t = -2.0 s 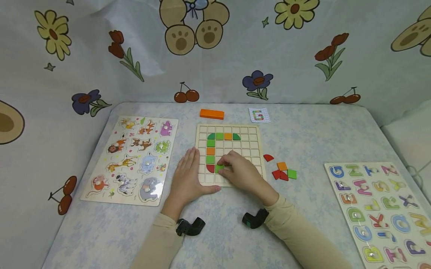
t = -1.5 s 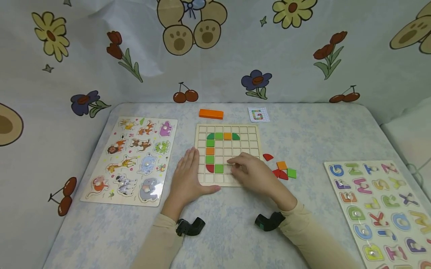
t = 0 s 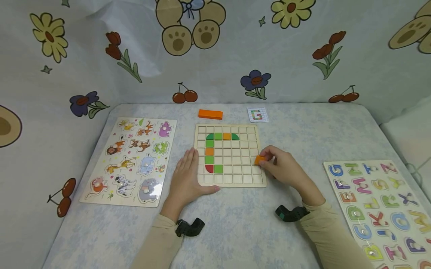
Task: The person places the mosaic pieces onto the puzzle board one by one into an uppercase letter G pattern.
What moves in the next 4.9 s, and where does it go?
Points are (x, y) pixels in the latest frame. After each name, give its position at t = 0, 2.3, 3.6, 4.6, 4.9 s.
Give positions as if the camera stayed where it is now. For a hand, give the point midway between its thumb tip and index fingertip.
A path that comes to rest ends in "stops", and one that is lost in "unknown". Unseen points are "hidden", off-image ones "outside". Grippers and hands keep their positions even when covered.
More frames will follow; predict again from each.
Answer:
orange square tile: (260, 160) (228, 169) stops
red quarter-circle tile: hidden (271, 158) (239, 168) stops
right hand: (263, 161) (273, 163) (243, 169) (238, 171) (238, 173)

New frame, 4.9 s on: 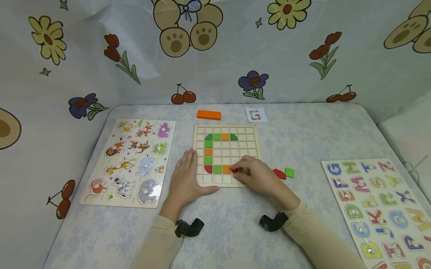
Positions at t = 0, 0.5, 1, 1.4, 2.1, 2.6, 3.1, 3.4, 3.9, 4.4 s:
light green square tile: (290, 173) (290, 173) (291, 172) (275, 161) (236, 159) stops
red quarter-circle tile: (281, 175) (281, 175) (281, 175) (281, 175) (281, 175) (281, 175) (281, 175) (281, 175) (281, 172) (270, 158)
right hand: (236, 173) (278, 167) (292, 172) (276, 161) (236, 160) (238, 163) (274, 163) (284, 173) (285, 174) (274, 160)

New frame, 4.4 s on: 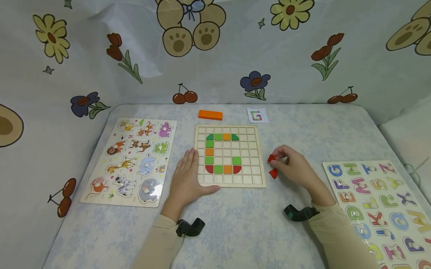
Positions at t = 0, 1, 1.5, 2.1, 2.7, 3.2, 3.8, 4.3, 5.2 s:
red quarter-circle tile: (271, 158) (236, 152) stops
red quarter-circle tile: (273, 173) hidden hidden (274, 173) (274, 172) (273, 170) (274, 169) (277, 166) (243, 152)
right hand: (275, 160) (238, 153) (248, 154) (276, 174) (275, 174) (273, 173) (276, 171) (279, 167) (245, 154)

